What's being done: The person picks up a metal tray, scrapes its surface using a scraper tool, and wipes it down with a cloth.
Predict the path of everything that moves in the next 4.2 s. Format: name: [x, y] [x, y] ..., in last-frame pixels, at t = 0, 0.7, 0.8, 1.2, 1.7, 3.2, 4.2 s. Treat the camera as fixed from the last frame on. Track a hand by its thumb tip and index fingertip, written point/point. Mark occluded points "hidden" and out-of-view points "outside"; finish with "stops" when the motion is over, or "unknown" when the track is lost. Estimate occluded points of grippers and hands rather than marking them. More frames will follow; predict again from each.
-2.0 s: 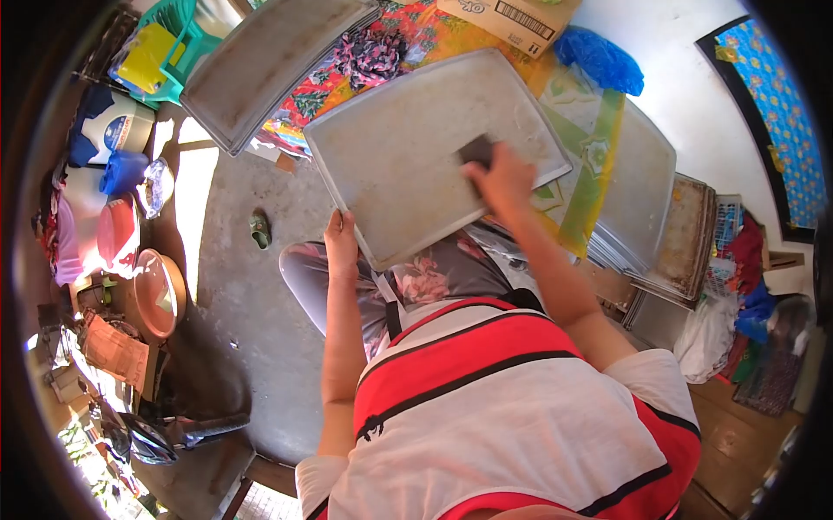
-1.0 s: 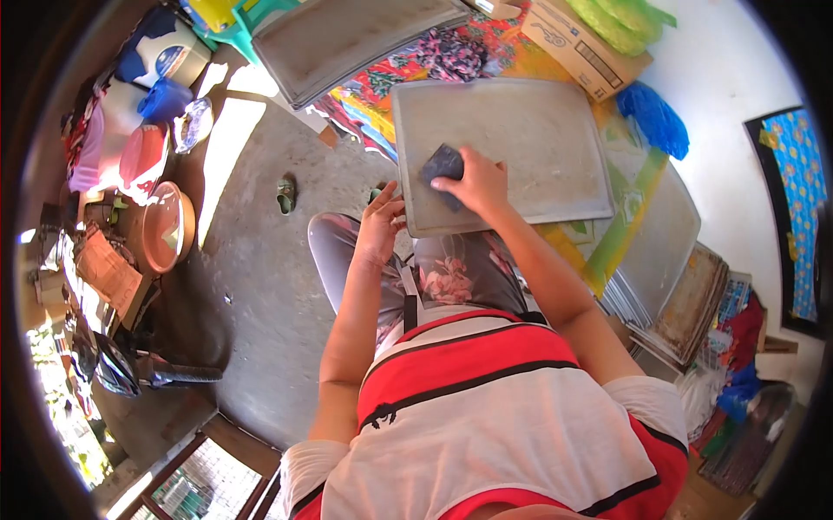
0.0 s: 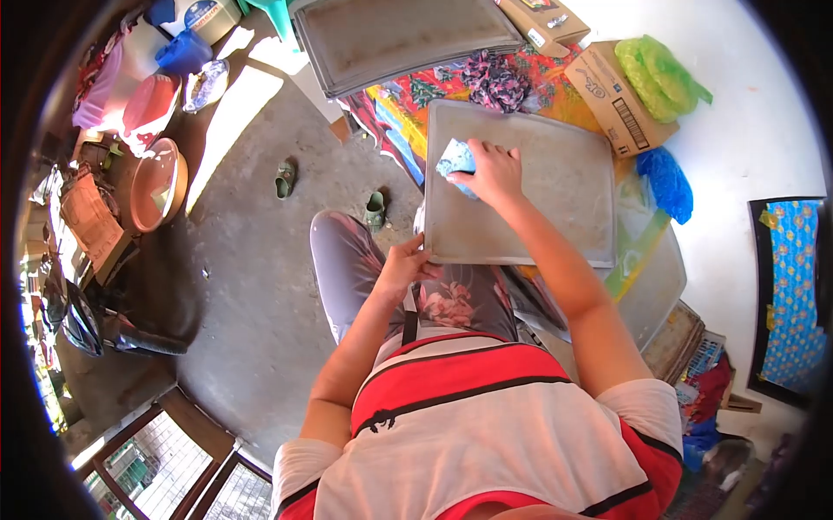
gray metal baking tray: [519, 186] [519, 187] [518, 188] [522, 188] [525, 190] [531, 199] [528, 196]
dark flat scraper: [457, 161] [461, 194] [468, 183] [443, 217] [453, 224] [480, 217] [436, 153]
left hand: [429, 251]/[432, 236] [424, 241]/[428, 228] [413, 230]/[421, 221] [403, 219]/[417, 221] [403, 221]/[418, 222] [435, 269]/[442, 261] [436, 277]/[442, 259]
right hand: [451, 178]/[471, 149] [457, 212]/[475, 180] [463, 200]/[481, 170] [446, 234]/[451, 198] [455, 240]/[461, 203] [468, 228]/[498, 209] [423, 167]/[452, 153]

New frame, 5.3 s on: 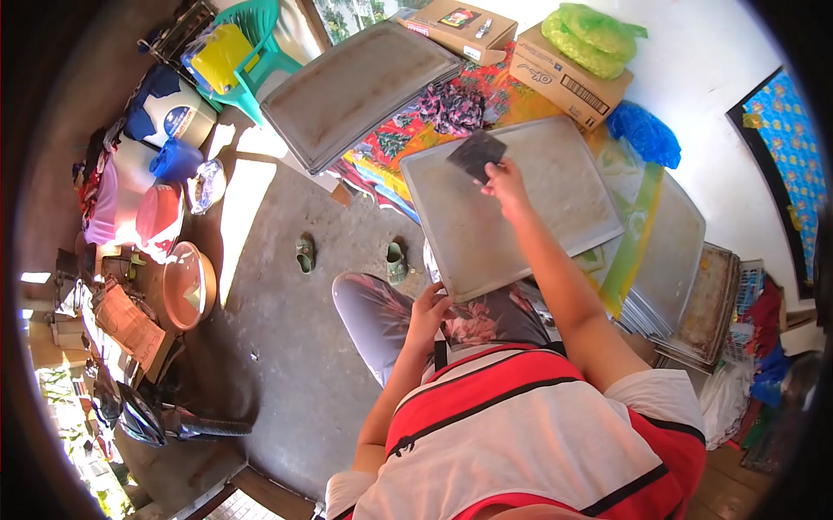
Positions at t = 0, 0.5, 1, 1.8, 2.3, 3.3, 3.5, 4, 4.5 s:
gray metal baking tray: [510, 205] [516, 197] [512, 202] [509, 204] [510, 210] [503, 208] [507, 210] [512, 199] [532, 197]
dark flat scraper: [476, 156] [514, 100] [526, 104] stops
pink and black patterned cloth: [452, 108] [452, 108] [462, 110] [391, 207] [485, 158] [586, 214] [585, 243] [444, 285] [456, 224]
left hand: [449, 297]/[446, 283] [444, 276]/[431, 259] [435, 279]/[414, 253] [431, 265]/[418, 242] [404, 246]/[409, 242] [421, 231]/[424, 245] [422, 229]/[419, 249] [415, 208]/[409, 214] [465, 261]/[474, 250]
right hand: [486, 165]/[487, 161] [497, 93]/[529, 83] [470, 109]/[471, 95] [382, 198]/[389, 185] [495, 150]/[497, 122] [589, 213]/[598, 198] [580, 244]/[593, 231] [433, 263]/[425, 248] [451, 203]/[449, 190]

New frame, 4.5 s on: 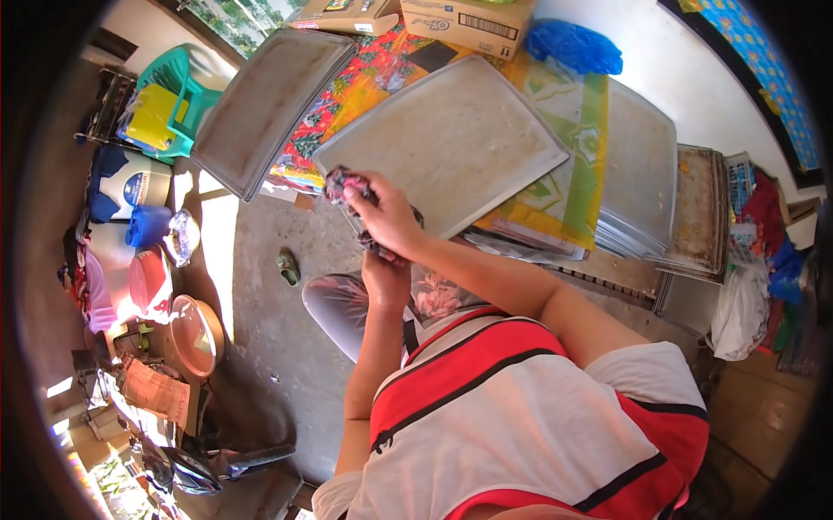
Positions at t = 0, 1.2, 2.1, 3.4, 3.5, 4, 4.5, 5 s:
gray metal baking tray: [439, 152] [425, 157] [411, 161] [409, 156] [409, 159] [410, 167] [426, 163] [425, 161]
pink and black patterned cloth: [364, 208] [338, 219] [370, 154] [372, 143] [344, 163] [378, 253] [551, 180] [409, 224]
left hand: [389, 240]/[397, 225] [334, 272]/[352, 261] [395, 264]/[367, 241] [389, 267]/[359, 239] [387, 266]/[360, 240] [334, 261]/[365, 245] [370, 253]/[364, 250] [321, 244]/[351, 235]
right hand: [346, 191]/[346, 177] [366, 213]/[343, 189] [361, 160]/[362, 147] [357, 149]/[355, 130] [329, 170]/[323, 153] [384, 268]/[364, 254] [552, 177]/[544, 169] [423, 230]/[404, 210]

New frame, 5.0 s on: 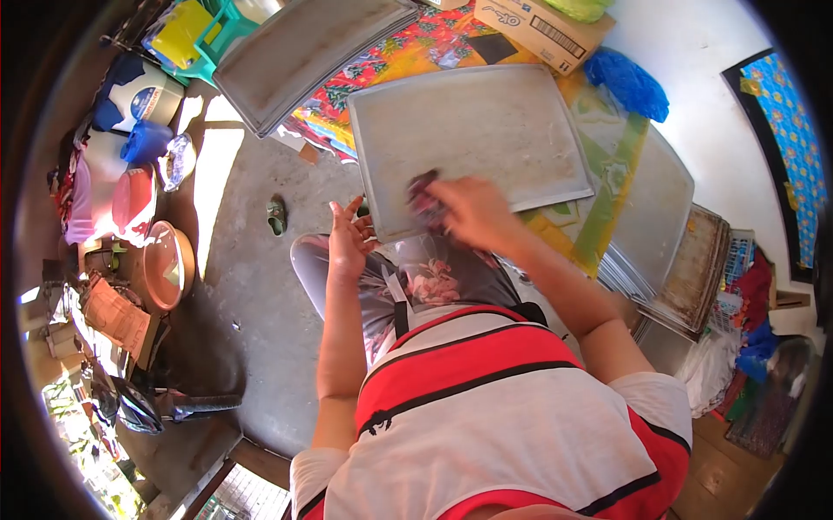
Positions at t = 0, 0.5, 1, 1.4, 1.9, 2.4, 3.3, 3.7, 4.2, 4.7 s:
gray metal baking tray: [469, 147] [467, 143] [465, 142] [469, 141] [481, 146] [488, 138] [437, 80] [427, 75] [422, 80] [433, 70]
pink and black patterned cloth: [433, 205] [379, 141] [522, 93] [561, 146] [621, 212] [651, 197] [490, 34] [513, 101] [338, 265] [526, 29]
left hand: [333, 202]/[363, 199] [380, 209]/[383, 221] [379, 210]/[380, 227] [380, 208]/[381, 227] [417, 249]/[421, 207] [397, 212]/[419, 190] [422, 30]/[372, 52] [387, 22]/[349, 48] [382, 15]/[347, 37] [396, 8]/[359, 28]
right hand: [446, 215]/[432, 190] [355, 138]/[353, 119] [511, 82]/[520, 69] [558, 132]/[571, 123] [645, 193]/[645, 202] [682, 194]/[672, 186] [483, 23]/[522, 2] [533, 87]/[537, 92] [325, 236]/[325, 237] [530, 16]/[540, 29]

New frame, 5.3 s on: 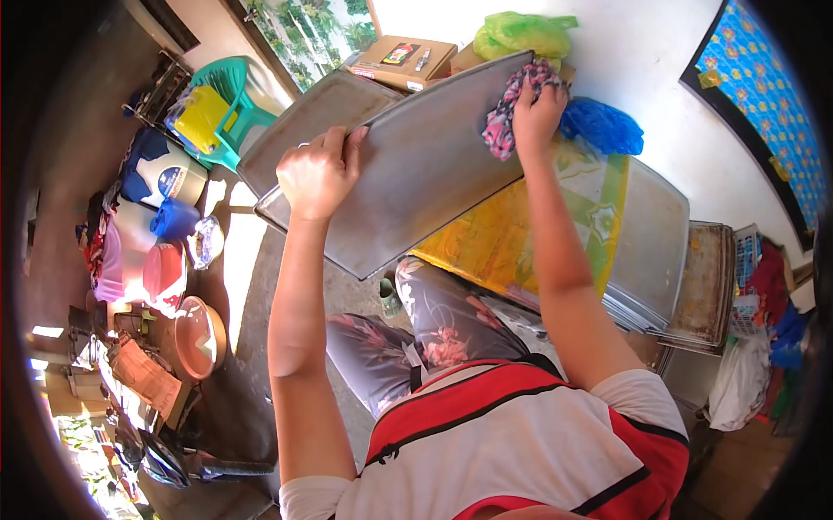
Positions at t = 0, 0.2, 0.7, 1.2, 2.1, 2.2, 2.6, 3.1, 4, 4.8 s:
gray metal baking tray: [410, 166] [416, 161] [420, 163] [413, 164] [416, 165] [413, 164] [402, 169] [397, 180] [397, 178] [389, 177]
pink and black patterned cloth: [518, 107] [521, 118] [521, 122] [514, 102] [506, 141] [502, 163] [484, 192] [372, 291] [274, 227] [368, 268]
left hand: [360, 129]/[341, 147] [360, 126]/[339, 145] [363, 128]/[344, 145] [362, 129]/[340, 150] [353, 130]/[335, 145] [347, 130]/[330, 147] [347, 129]/[328, 150] [357, 128]/[335, 153] [358, 133]/[362, 126] [351, 126]/[349, 124]
right hand: [522, 82]/[533, 85] [526, 92]/[535, 94] [529, 91]/[538, 95] [512, 83]/[521, 84] [513, 123]/[525, 117] [513, 143]/[522, 141] [507, 171]/[500, 171] [385, 262]/[380, 265] [278, 257]/[274, 235] [364, 276]/[365, 253]

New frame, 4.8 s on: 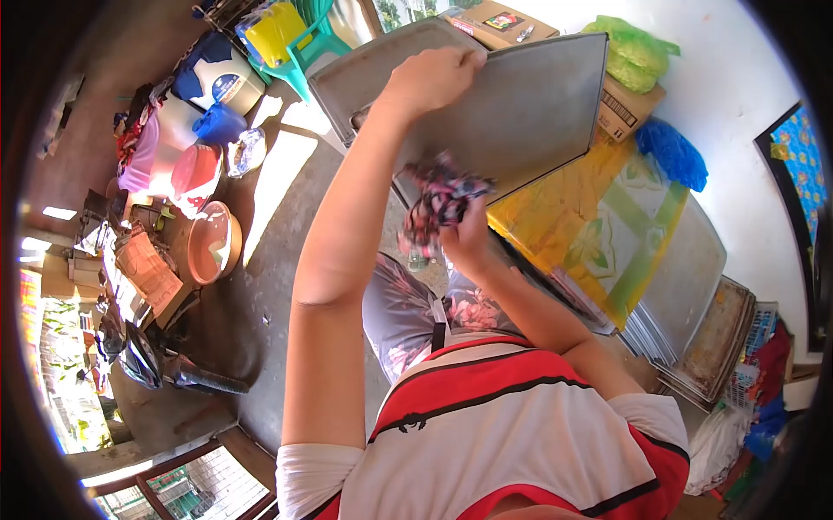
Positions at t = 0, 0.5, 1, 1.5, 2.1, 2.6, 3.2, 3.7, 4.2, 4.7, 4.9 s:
gray metal baking tray: [492, 120] [478, 127] [503, 130] [537, 146] [519, 136] [510, 139] [513, 148] [531, 155] [472, 162] [427, 142] [430, 135]
pink and black patterned cloth: [440, 201] [547, 148] [350, 156] [428, 134] [632, 92] [578, 171] [375, 223] [430, 227] [521, 140] [540, 151] [508, 158]
left hand: [474, 58]/[466, 58] [456, 67]/[447, 62] [477, 68]/[476, 67] [498, 70]/[474, 88] [497, 88]/[466, 97] [470, 85]/[441, 102] [502, 94]/[472, 104] [510, 123]/[481, 110] [438, 150]/[408, 145] [339, 160]/[311, 168] [354, 153]/[321, 161]
right hand: [433, 209]/[442, 186] [519, 152]/[539, 136] [382, 188]/[376, 168] [439, 144]/[422, 129] [639, 97]/[651, 81] [587, 168]/[594, 169] [385, 239]/[383, 209] [443, 239]/[428, 224] [547, 128]/[540, 90] [560, 125]/[564, 111] [529, 128]/[509, 124]

